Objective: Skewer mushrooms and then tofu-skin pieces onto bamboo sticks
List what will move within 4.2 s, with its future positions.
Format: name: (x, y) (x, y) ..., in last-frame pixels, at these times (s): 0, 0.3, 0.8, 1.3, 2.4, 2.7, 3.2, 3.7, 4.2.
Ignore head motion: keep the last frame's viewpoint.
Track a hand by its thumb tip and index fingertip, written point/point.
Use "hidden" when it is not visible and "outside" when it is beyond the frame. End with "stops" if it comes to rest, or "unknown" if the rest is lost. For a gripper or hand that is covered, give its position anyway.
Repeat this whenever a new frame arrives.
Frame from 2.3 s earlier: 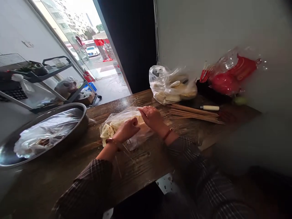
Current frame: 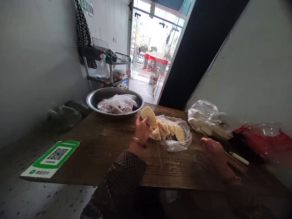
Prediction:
pale oval food slice: (149, 116) (150, 117) (145, 114) (136, 111) (158, 120) (158, 118) (157, 118) (158, 117) (161, 117)
thin bamboo skewer: hidden (159, 135) (153, 139) (148, 142) (174, 131) (171, 134) (169, 135) stops
left hand: (149, 117)/(144, 113) (150, 118)/(146, 114) (145, 115)/(141, 113) (138, 112)/(134, 109) (160, 120)/(153, 117) (160, 120)/(154, 116) (160, 119)/(152, 116) (162, 119)/(155, 115) (164, 121)/(158, 116)
right hand: (202, 143)/(199, 140) (163, 140)/(160, 136) (148, 139)/(146, 134) (149, 143)/(146, 142) (173, 131)/(169, 128) (173, 136)/(167, 132) (171, 139)/(165, 133) stops

